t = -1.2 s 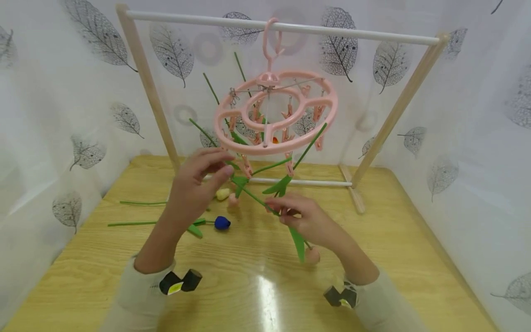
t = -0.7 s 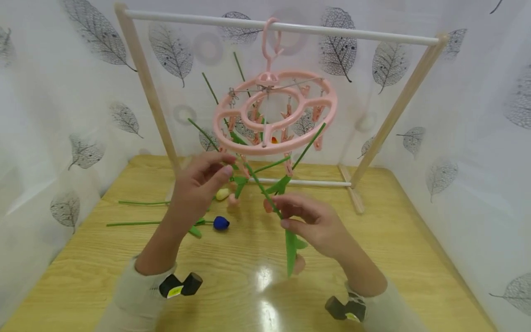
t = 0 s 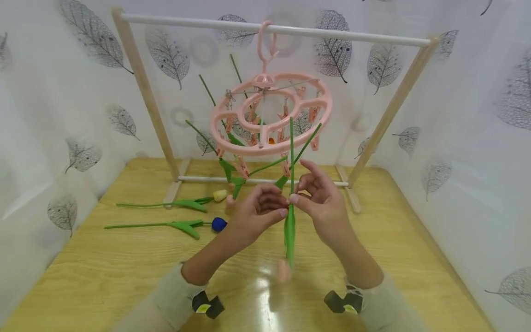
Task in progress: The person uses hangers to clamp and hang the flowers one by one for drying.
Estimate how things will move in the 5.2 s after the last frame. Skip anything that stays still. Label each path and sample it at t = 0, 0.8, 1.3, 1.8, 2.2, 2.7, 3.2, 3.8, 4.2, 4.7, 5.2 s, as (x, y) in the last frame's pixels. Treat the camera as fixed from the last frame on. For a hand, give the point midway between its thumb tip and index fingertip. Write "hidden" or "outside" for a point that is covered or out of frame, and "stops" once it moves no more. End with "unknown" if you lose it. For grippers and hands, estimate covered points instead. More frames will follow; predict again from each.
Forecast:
pink tulip with green stem: (291, 208) (285, 211) (287, 214) (286, 215) (284, 214) (285, 217) (284, 219) (283, 226) (284, 231) stops
pink round clip hanger: (270, 112) (270, 112) (270, 112) (270, 112) (270, 112) (270, 110) (269, 111) (264, 113) (257, 113) (253, 115) (252, 114)
left hand: (284, 204) (287, 201) (292, 205) (292, 206) (290, 206) (291, 208) (291, 210) (293, 217) (295, 222) (296, 225) (293, 222)
right hand: (295, 180) (311, 171) (308, 173) (305, 176) (310, 169) (332, 111) (322, 119) (312, 141) (296, 150) (276, 155) (267, 149)

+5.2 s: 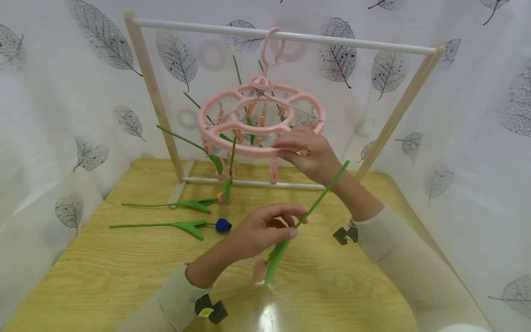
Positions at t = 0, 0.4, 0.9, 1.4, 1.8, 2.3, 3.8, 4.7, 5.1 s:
pink tulip with green stem: (291, 231) (290, 226) (283, 224) (283, 224) (280, 224) (277, 223) (283, 179) stops
pink round clip hanger: (261, 116) (271, 116) stops
left hand: (301, 223) (298, 218) (294, 216) (293, 216) (292, 215) (290, 213) (295, 167) stops
right hand: (275, 151) (285, 142) (324, 140) (307, 141) (305, 147) (307, 150) (306, 156) (299, 157) (299, 156)

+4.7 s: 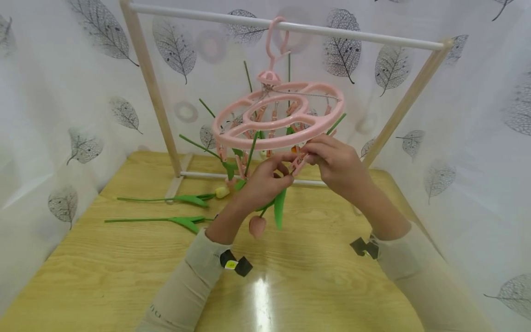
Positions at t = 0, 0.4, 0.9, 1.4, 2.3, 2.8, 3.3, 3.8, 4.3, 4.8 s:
pink tulip with green stem: (287, 181) (287, 182) (288, 180) (289, 172) (296, 167) (301, 171) (266, 174) stops
left hand: (297, 166) (297, 166) (295, 165) (293, 166) (289, 165) (293, 172) (268, 179) (209, 201) (157, 211) (150, 218)
right hand: (302, 154) (302, 153) (300, 154) (331, 132) (331, 112) (331, 119) (327, 124) (322, 129) (320, 129) (326, 122)

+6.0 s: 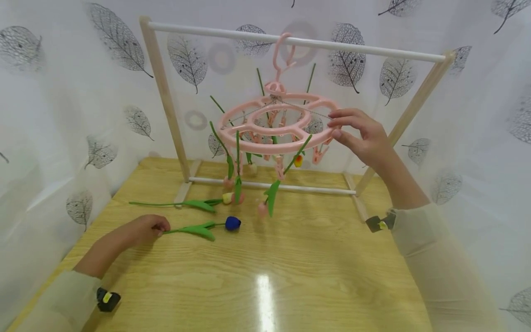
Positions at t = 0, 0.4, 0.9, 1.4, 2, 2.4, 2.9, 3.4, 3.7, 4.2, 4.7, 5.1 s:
blue tulip with green stem: (183, 230) (184, 229) (183, 229) (190, 240) (235, 246) (270, 233) (298, 216) (298, 211) (294, 213) (287, 210) (289, 207) (298, 201)
left hand: (164, 234) (166, 236) (159, 237) (167, 243) (209, 245) (242, 232) (274, 215) (277, 212) (275, 212) (273, 203) (255, 172) (275, 181)
right hand: (331, 130) (330, 131) (329, 132) (329, 131) (336, 126) (371, 137) (308, 195) (284, 204) (282, 207) (280, 207) (282, 203) (292, 199)

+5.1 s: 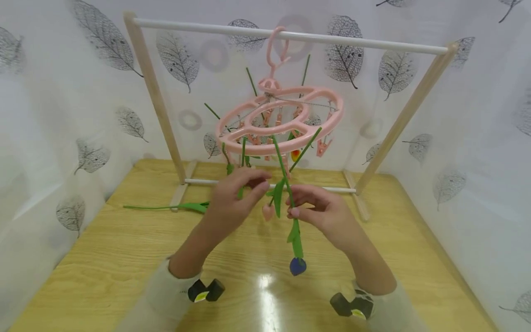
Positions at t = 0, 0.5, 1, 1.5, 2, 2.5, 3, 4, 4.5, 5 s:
blue tulip with green stem: (293, 207) (302, 198) (300, 199) (298, 200) (296, 200) (296, 199) (292, 198) (275, 186) (274, 186) (276, 195)
pink round clip hanger: (279, 118) (279, 118) (279, 118) (279, 118) (279, 118) (278, 118) (273, 120) (268, 119) stops
left hand: (270, 184) (293, 201) (298, 201) (298, 202) (296, 203) (296, 202) (292, 200) (274, 186) (273, 186) (279, 191)
right hand: (288, 202) (302, 193) (303, 189) (301, 188) (339, 150) (339, 108) (330, 124) (297, 140) (291, 138) (311, 124)

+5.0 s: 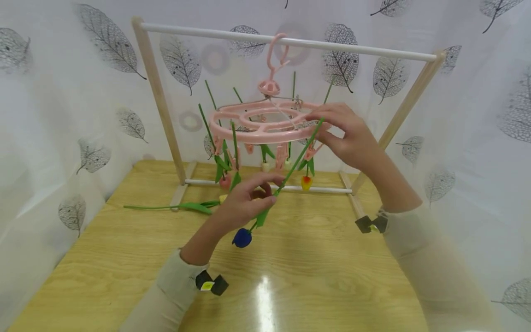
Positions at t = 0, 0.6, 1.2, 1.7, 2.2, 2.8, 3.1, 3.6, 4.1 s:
blue tulip with green stem: (277, 193) (275, 195) (278, 187) (275, 186) (275, 187) (276, 187) (276, 186) (275, 173) (276, 171)
left hand: (280, 189) (280, 193) (282, 184) (280, 183) (279, 183) (281, 184) (281, 181) (277, 170) (283, 166)
right hand: (310, 125) (318, 149) (279, 152) (274, 151) (275, 153) (285, 157) (288, 160) (293, 155) (293, 160)

